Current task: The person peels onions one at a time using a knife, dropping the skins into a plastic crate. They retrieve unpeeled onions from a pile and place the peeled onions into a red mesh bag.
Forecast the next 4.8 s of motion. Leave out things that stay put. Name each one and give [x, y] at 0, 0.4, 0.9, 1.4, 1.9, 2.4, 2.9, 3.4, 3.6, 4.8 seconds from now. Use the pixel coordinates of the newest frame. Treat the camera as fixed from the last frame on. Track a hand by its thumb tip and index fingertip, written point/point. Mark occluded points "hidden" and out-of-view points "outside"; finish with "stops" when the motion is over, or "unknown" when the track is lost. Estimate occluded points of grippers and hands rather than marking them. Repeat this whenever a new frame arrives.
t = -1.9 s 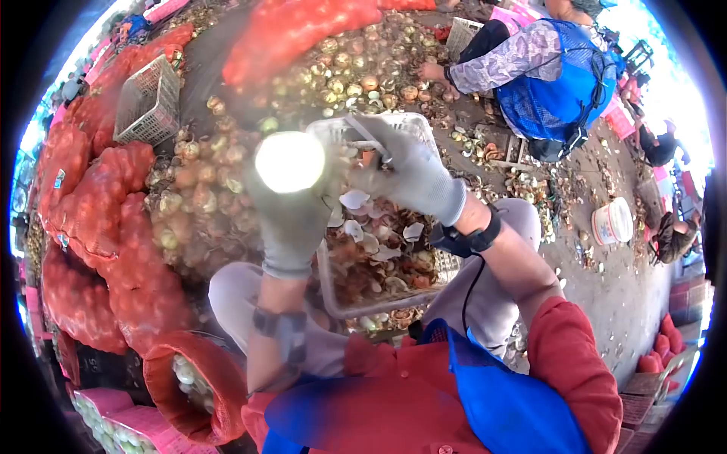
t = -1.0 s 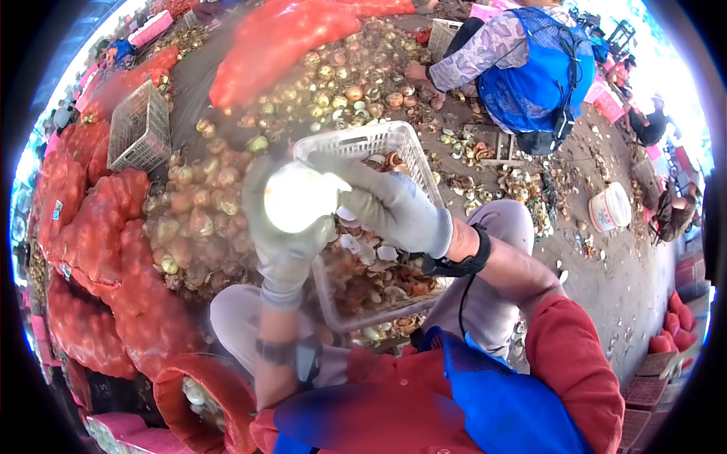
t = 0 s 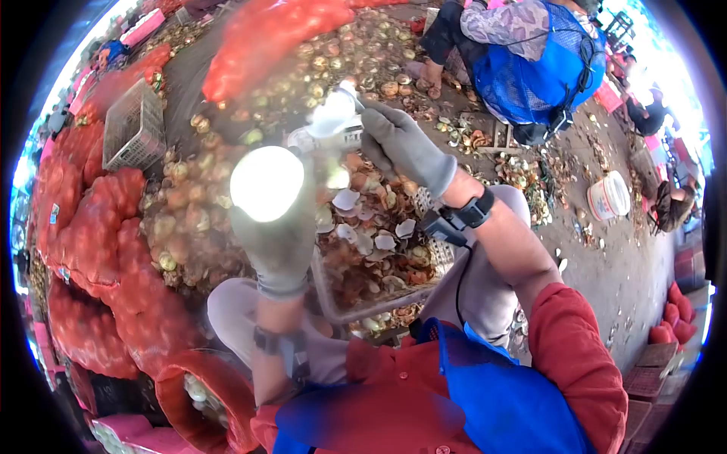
peeling knife: [361, 106] [357, 121] [325, 208] [350, 156] [348, 156] [342, 175] [304, 164] [318, 156] [344, 156] [337, 182]
peeled white onion: [267, 184] [263, 191] [309, 190] [236, 251] [189, 393] hidden hidden hidden hidden hidden
tan-skinned onion: hidden hidden hidden hidden hidden hidden [218, 220] [234, 176] [321, 165] [305, 174]
left hand: [303, 165]/[279, 151] [295, 186]/[264, 157] [332, 203]/[272, 154] [255, 298]/[219, 205] [179, 357]/[173, 337] [242, 240]/[236, 234] [236, 218]/[220, 204] [197, 169]/[232, 146] [315, 155]/[326, 132] [321, 180]/[313, 155]
right hand: [359, 117]/[349, 101] [374, 123]/[360, 122] [365, 204]/[348, 183] [376, 156]/[371, 148] [373, 163]/[363, 157] [352, 178]/[336, 175] [312, 184]/[311, 161] [306, 197]/[296, 149] [347, 177]/[321, 128] [329, 202]/[326, 210]

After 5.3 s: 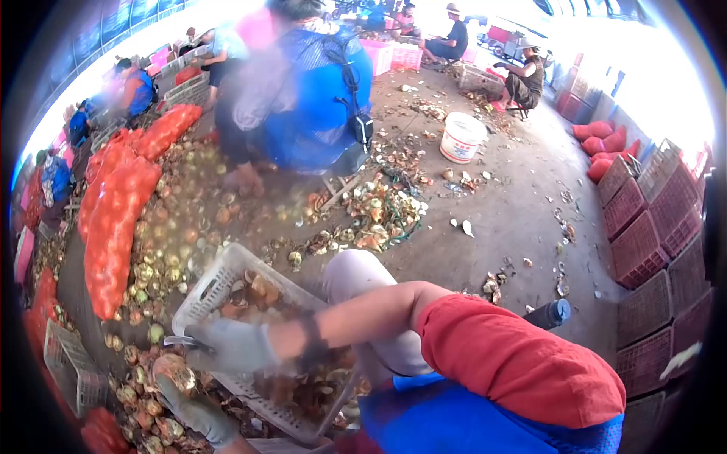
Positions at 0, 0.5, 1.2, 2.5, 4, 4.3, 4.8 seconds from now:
peeling knife: [187, 342] [200, 326] [183, 296] [223, 388] [219, 392] [222, 371] [202, 345]
tan-skinned onion: [173, 375] [192, 353] [187, 367] [207, 385] [202, 389] [207, 396] [193, 396]
left hand: [176, 378]/[160, 361] [202, 363]/[185, 344] [202, 379]/[180, 362] [233, 381]/[195, 369] [218, 388]/[188, 376] [219, 394]/[193, 376] [201, 400]/[187, 379]
right hand: [191, 360]/[196, 344] [191, 336]/[185, 329] [182, 323]/[193, 327] [238, 370]/[217, 359] [235, 372]/[225, 370] [229, 365]/[207, 359] [218, 339]/[215, 330]

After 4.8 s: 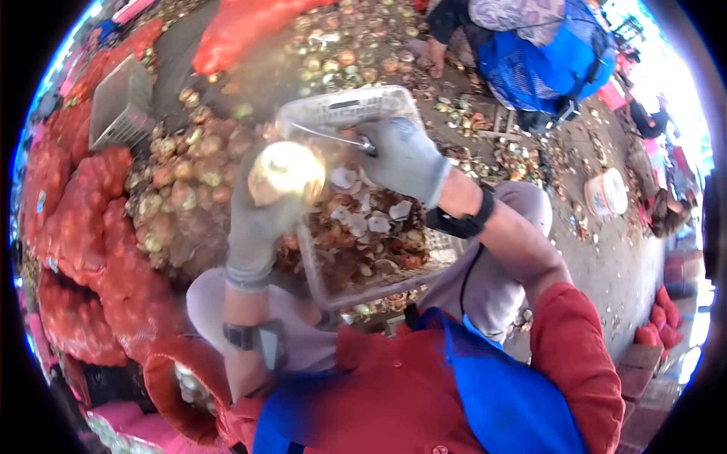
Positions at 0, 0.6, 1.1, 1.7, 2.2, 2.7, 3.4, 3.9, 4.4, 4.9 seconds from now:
peeling knife: [337, 137] hidden hidden [321, 146] [329, 175] [329, 114] [320, 121] [330, 98] [264, 119] [260, 178]
tan-skinned onion: [286, 176] [269, 153] [240, 159] [242, 155] [262, 160] [263, 159] [271, 156] [245, 160] [259, 169] [251, 175]
left hand: [298, 187]/[293, 154] [271, 161]/[267, 133] [268, 172]/[259, 128] [244, 178]/[252, 143] [274, 178]/[260, 121] [260, 171]/[267, 131] [252, 176]/[257, 122] [254, 176]/[258, 141] [261, 187]/[267, 133] [238, 199]/[248, 132]
right hand: [365, 145]/[366, 136] [353, 373]/[310, 345] [424, 208]/[374, 198] [328, 175]/[316, 173] [352, 198]/[342, 200] [331, 169]/[312, 168] [326, 142]/[322, 121] [331, 117]/[335, 70] [291, 158]/[270, 102] [310, 191]/[277, 128]

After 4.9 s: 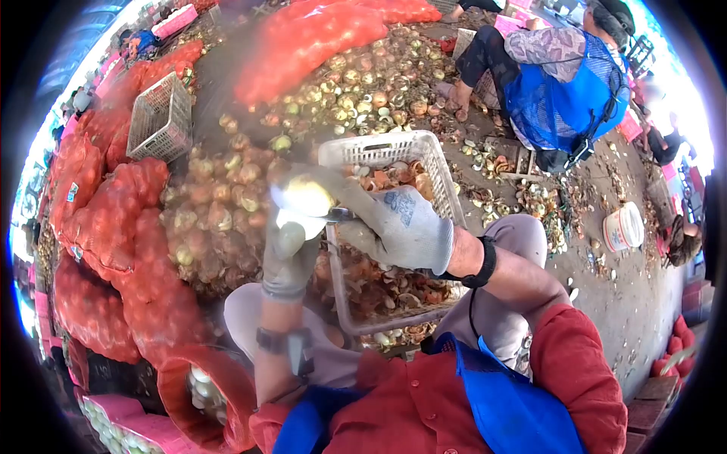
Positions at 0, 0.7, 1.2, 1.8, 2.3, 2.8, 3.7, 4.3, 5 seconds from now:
peeling knife: [312, 210] [310, 193] [326, 178] [329, 181] [326, 183] [390, 167] [376, 178] [373, 169] [224, 354]
tan-skinned onion: [304, 207] [324, 216] [309, 200] [318, 199] [336, 212] [337, 194] [354, 229] [235, 232] [222, 384]
left hand: [296, 225]/[301, 169] [346, 236]/[334, 170] [309, 202]/[304, 170] [331, 196]/[316, 169] [350, 217]/[329, 178] [330, 198]/[337, 172] [368, 245]/[361, 195] [216, 246]/[245, 205] [227, 408]/[208, 338]
right hand: [353, 225]/[330, 170] [366, 210]/[335, 177] [366, 193]/[337, 158] [347, 208]/[332, 163] [370, 209]/[351, 176] [412, 193]/[390, 174] [394, 202]/[372, 165] [369, 190]/[358, 162] [253, 375]/[212, 352]

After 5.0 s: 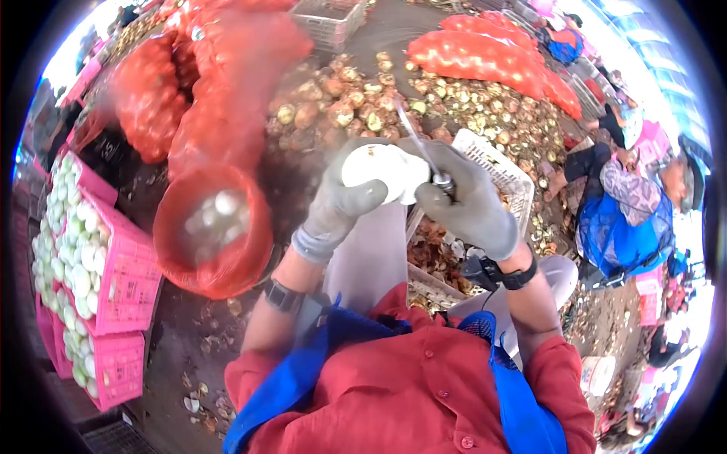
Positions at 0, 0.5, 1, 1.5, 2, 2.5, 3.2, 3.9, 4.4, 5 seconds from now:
peeling knife: [423, 151] [499, 113] [511, 161] [488, 109] [495, 125] [491, 123] [491, 124] [495, 125] stops
tan-skinned onion: [376, 174] [221, 177] hidden hidden hidden hidden hidden hidden hidden hidden
left hand: [387, 184]/[389, 140] [210, 189]/[233, 154] [323, 139]/[322, 135] [348, 103]/[344, 101] [418, 125]/[419, 116] [451, 128]/[448, 120] [449, 130]/[449, 126] [444, 142]/[444, 134] [426, 178]/[427, 174] [413, 119]/[413, 112]
right hand: [420, 184]/[410, 142] [477, 134]/[469, 123] [497, 161]/[497, 154] [485, 117]/[490, 113] [493, 132]/[497, 127] stops

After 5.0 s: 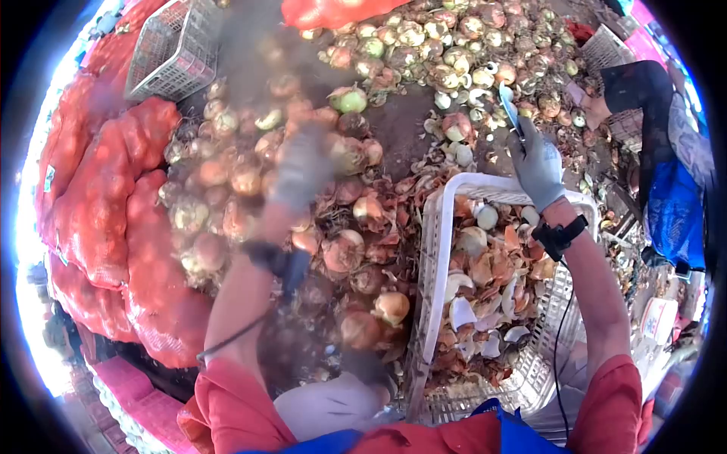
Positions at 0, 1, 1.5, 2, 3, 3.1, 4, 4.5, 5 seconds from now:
peeling knife: [512, 116] [512, 115] [511, 115] [510, 113] [572, 241] [591, 298] hidden outside outside
large orange-brown onion: hidden hidden hidden hidden hidden hidden outside outside [539, 430]
left hand: [345, 170]/[339, 150] [352, 268]/[337, 233] [359, 145]/[346, 128] [414, 162]/[407, 132] [311, 359]/[298, 345] [317, 357]/[300, 341] unknown
right hand: [511, 135]/[517, 117] [511, 133]/[518, 117] [509, 133]/[517, 117] [510, 131]/[515, 112] [556, 265]/[557, 238] [572, 322]/[579, 289] unknown

